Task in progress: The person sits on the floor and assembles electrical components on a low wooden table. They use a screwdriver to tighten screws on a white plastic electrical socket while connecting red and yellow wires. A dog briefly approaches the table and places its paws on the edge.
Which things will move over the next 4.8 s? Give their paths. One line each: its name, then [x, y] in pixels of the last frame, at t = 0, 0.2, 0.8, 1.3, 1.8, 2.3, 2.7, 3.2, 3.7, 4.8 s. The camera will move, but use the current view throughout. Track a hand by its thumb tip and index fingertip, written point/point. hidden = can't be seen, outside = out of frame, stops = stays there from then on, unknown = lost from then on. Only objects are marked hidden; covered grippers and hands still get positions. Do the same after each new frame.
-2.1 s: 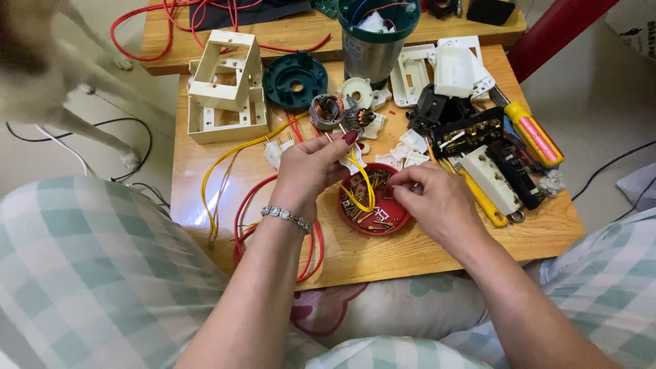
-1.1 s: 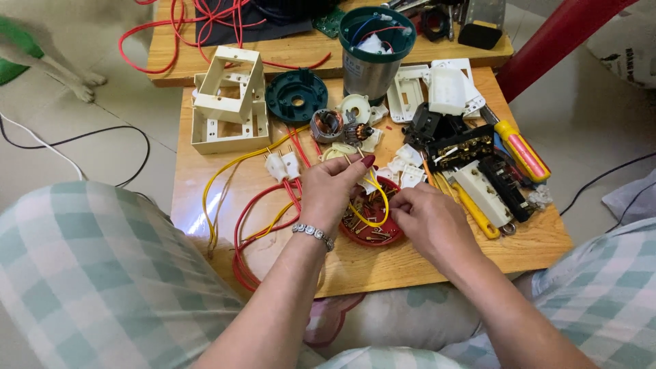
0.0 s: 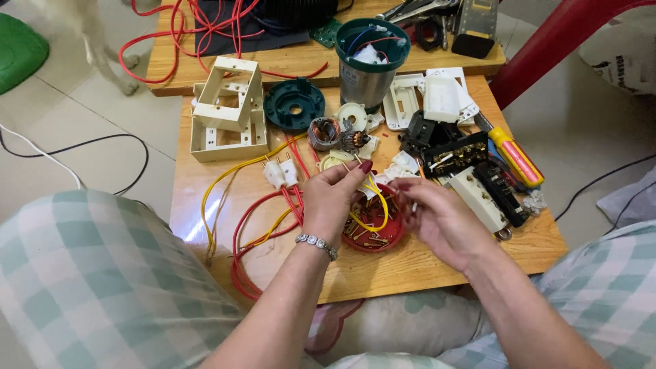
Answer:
left hand: [370, 168]/[359, 166] [373, 170]/[363, 167] [377, 168]/[364, 166] [379, 167]/[366, 165] [379, 167]/[367, 167] [382, 170]/[369, 169] [379, 168]/[367, 164] [380, 171]/[367, 168] stops
right hand: [408, 190]/[394, 180] [381, 202]/[377, 197] [381, 197]/[379, 194] [373, 193]/[373, 191] [376, 194]/[375, 192] [375, 196]/[377, 198] [381, 196]/[374, 193] [388, 198]/[379, 196] [384, 194]/[378, 200] [383, 197]/[374, 206]

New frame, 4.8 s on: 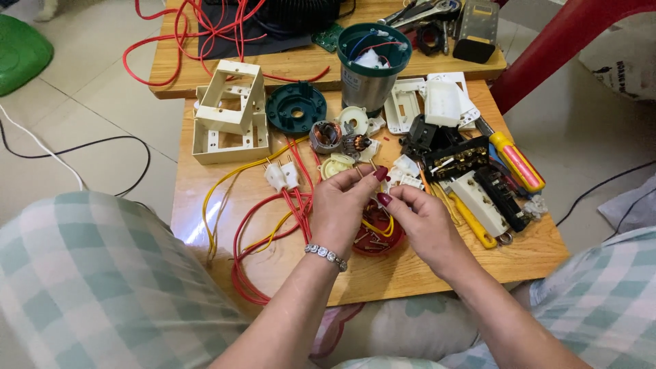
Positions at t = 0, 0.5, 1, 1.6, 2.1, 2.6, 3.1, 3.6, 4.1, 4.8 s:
white two-pin plug with yellow wire: [379, 186] [383, 188] [378, 187] [366, 183] [362, 183] [365, 184] [366, 184] [370, 185] [374, 186] [378, 185]
left hand: [385, 175]/[372, 172] [389, 181]/[377, 172] [382, 182]/[372, 171] [373, 179]/[363, 166] [366, 176]/[355, 164] [366, 180]/[358, 168] [369, 175]/[359, 165] [373, 177]/[364, 167] [377, 182]/[370, 166] [378, 183]/[371, 168]
right hand: [385, 200]/[376, 208] [386, 201]/[379, 210] [384, 200]/[377, 202] [412, 193]/[413, 171] [411, 199]/[402, 183] [404, 203]/[401, 187] [393, 195]/[394, 183] [382, 195]/[382, 187] [385, 192]/[385, 187] [386, 192]/[394, 183]

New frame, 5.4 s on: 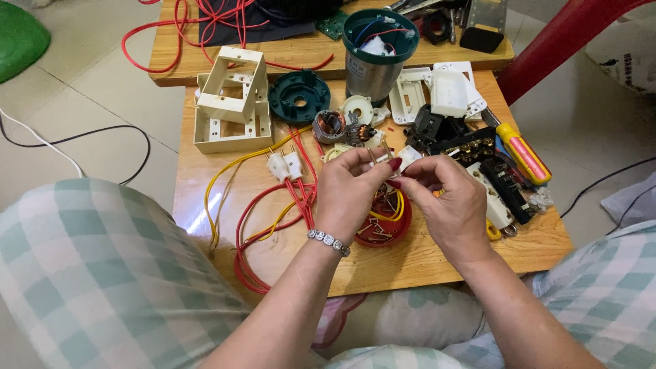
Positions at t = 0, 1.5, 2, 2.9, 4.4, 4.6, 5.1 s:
white two-pin plug with yellow wire: [387, 172] [381, 175] [377, 174] [374, 172] [382, 169] stops
left hand: [392, 169]/[387, 155] [382, 171]/[375, 156] [379, 164]/[367, 158] [375, 166]/[365, 153] [384, 166]/[371, 151] [391, 164]/[378, 150] [394, 167]/[381, 151]
right hand: [395, 179]/[408, 171] [395, 181]/[399, 176] [401, 180]/[400, 171] [401, 182]/[398, 164] [388, 176]/[398, 165] [385, 177]/[393, 168] [389, 182]/[388, 178]

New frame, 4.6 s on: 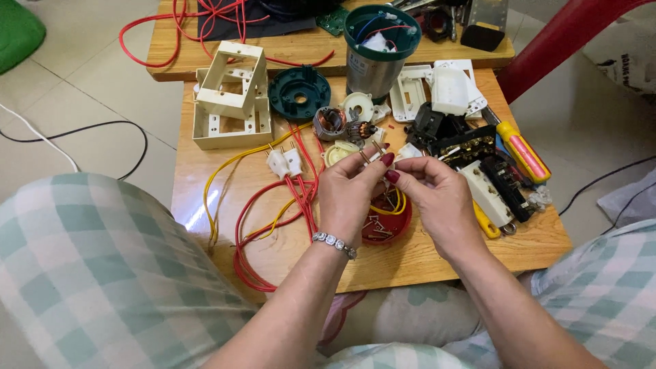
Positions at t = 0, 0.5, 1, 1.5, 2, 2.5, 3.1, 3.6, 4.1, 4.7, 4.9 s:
white two-pin plug with yellow wire: [384, 168] [384, 169] [387, 172] [372, 162] [376, 166] [382, 173] [390, 166] [378, 176] [363, 173] [370, 167] [373, 170]
white plug cover half: hidden hidden [406, 163] [406, 163] [406, 163] [406, 163] [406, 163] [406, 163] [406, 163] [420, 160] [423, 155]
left hand: [392, 162]/[378, 148] [395, 164]/[381, 149] [397, 171]/[388, 157] [381, 160]/[374, 144] [380, 166]/[373, 148] [390, 176]/[383, 159] [388, 171]/[377, 162] [372, 174]/[363, 168] [352, 166]/[351, 165] [376, 179]/[359, 161] [376, 183]/[361, 167]
right hand: [385, 174]/[394, 166] [389, 180]/[389, 175] [393, 186]/[385, 188] [393, 181]/[379, 180] [383, 194]/[387, 174] [383, 189]/[378, 189] [392, 175]/[385, 179] [381, 189]/[378, 199] [416, 185]/[420, 180] [413, 176]/[422, 170] [412, 169]/[423, 162]

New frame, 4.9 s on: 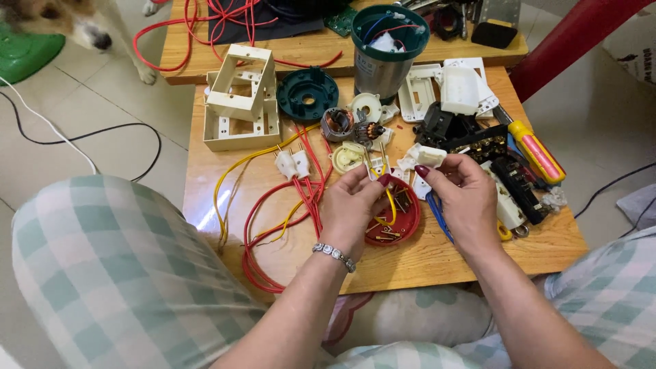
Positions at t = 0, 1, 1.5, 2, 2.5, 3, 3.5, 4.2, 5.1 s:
white two-pin plug with yellow wire: [379, 172] [380, 172] [387, 173] [390, 172] [409, 177] [410, 178] [396, 167] [378, 161] [393, 164]
white plug cover half: [429, 157] [399, 167] [391, 171] [390, 169] [410, 175] [411, 176] [397, 165] [379, 160] [393, 162]
left hand: [383, 185]/[368, 169] [384, 189]/[369, 167] [386, 188]/[377, 164] [393, 185]/[379, 160] [403, 190]/[390, 160] [406, 192]/[395, 166] [396, 181]/[383, 165] [373, 177]/[376, 154] [377, 179]/[384, 162]
right hand: [419, 171]/[429, 163] [406, 186]/[399, 159] [408, 190]/[391, 158] [421, 194]/[394, 166] [432, 158]/[416, 163] [421, 166]/[416, 168] [421, 160]/[416, 151] [406, 224]/[402, 221] [407, 225]/[411, 225]

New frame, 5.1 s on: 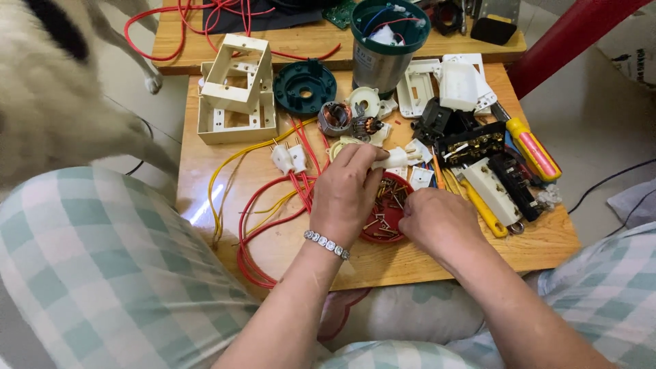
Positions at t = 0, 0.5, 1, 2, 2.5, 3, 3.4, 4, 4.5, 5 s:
white two-pin plug with yellow wire: [393, 160] [409, 168] [415, 175] [414, 173] [410, 172] [410, 170] [384, 158] [367, 160] [372, 164] [376, 165]
white plug cover half: [394, 158] [409, 166] [415, 173] [414, 172] [410, 171] [410, 169] [384, 157] [367, 159] [372, 163] [376, 164]
left hand: [376, 174]/[384, 158] [389, 173]/[392, 167] [396, 177]/[398, 174] [395, 180]/[397, 176] [391, 181]/[395, 177] [393, 180]/[396, 171] [374, 170]/[379, 152] [370, 170]/[356, 162] [376, 177]/[366, 165] [376, 180]/[366, 168]
right hand: [406, 221]/[409, 221] [438, 164]/[430, 164] [436, 170]/[425, 164] [422, 170]/[426, 165] [420, 171]/[429, 164] [420, 168]/[426, 160] [428, 169]/[424, 164] [414, 226]/[409, 227] [414, 218]/[411, 220] [395, 234]/[402, 242]

